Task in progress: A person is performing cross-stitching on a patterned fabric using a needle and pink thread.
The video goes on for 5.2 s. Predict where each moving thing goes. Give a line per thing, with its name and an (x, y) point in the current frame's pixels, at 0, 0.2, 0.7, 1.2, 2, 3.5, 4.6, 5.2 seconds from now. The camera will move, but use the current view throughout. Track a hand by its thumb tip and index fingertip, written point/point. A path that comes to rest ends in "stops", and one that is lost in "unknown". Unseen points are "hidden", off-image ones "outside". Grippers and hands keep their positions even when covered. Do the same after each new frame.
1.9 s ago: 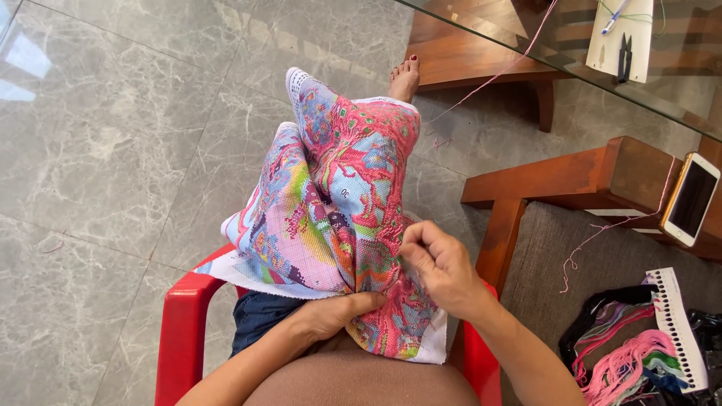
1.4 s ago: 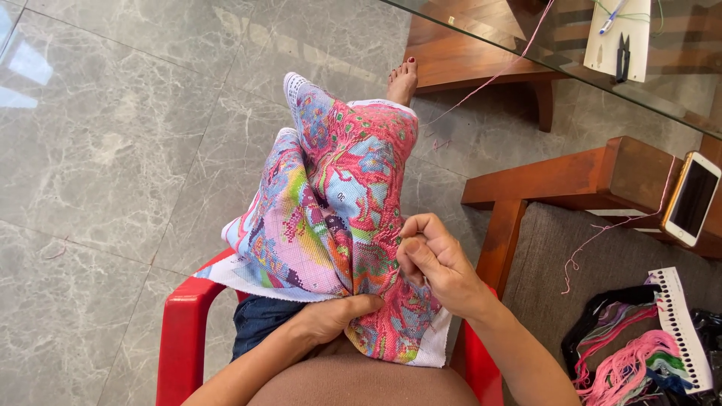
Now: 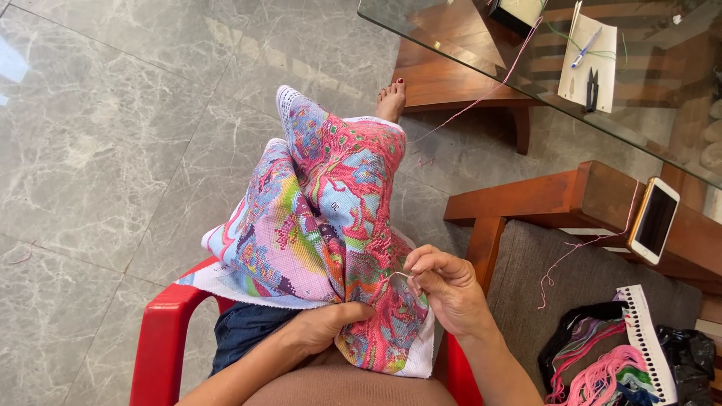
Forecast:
needle with pink thread: (407, 276) (407, 279) (404, 278) (391, 286) (386, 284) (393, 292) (390, 303) (386, 307)
left hand: (375, 309)/(389, 298) (375, 309)/(390, 299) (377, 301)/(391, 288) (377, 295)/(395, 291) (376, 296)/(393, 288) (383, 303)/(397, 289) (382, 312)/(398, 313) (385, 310)/(399, 310)
right hand: (418, 276)/(415, 272) (417, 274)/(415, 271) (413, 279)/(405, 278) (413, 286)/(396, 287) (402, 286)/(392, 285) (398, 289)/(413, 277) (385, 325)/(379, 318) (396, 330)/(389, 323)

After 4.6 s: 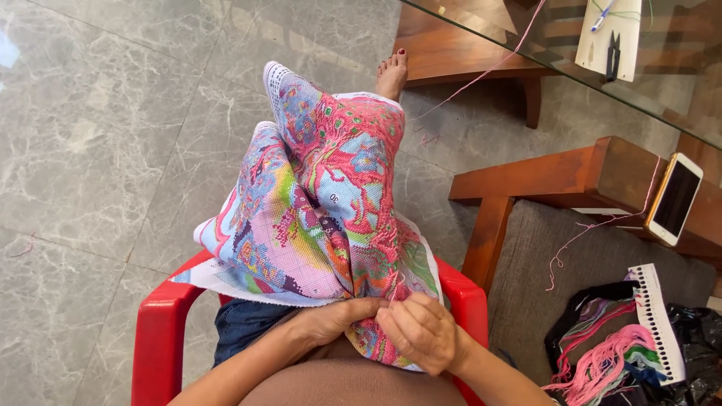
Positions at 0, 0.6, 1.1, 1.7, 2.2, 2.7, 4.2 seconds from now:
needle with pink thread: (393, 298) (387, 302) (389, 300) (393, 294) (396, 293) (399, 292) (392, 280)
left hand: (386, 304)/(402, 304) (388, 303)/(403, 302) (389, 301)/(406, 285) (388, 301)/(406, 281) (388, 301)/(407, 287) (389, 300)/(405, 281) (383, 299)/(401, 284)
right hand: (388, 321)/(382, 313) (400, 326)/(392, 319) (405, 312)/(397, 316) (407, 303)/(405, 301) (411, 294)/(412, 286) (411, 290)/(412, 287) (420, 281)/(402, 277)

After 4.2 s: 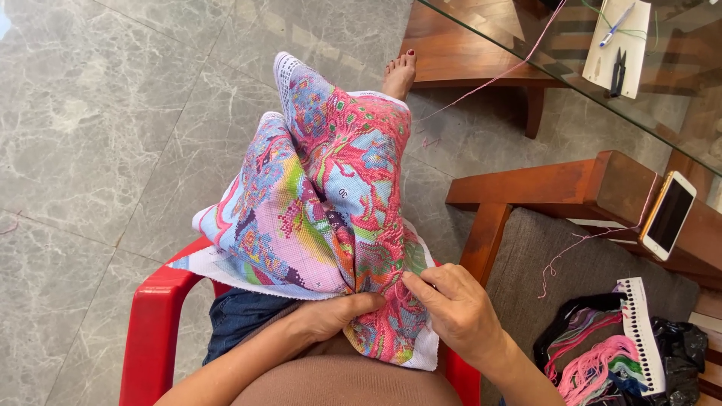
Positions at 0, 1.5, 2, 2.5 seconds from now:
needle with pink thread: (400, 279) (411, 267) (411, 267) hidden
left hand: (386, 298)/(404, 284) (389, 277)/(398, 251) (393, 267)/(395, 242) (375, 280)/(379, 251)

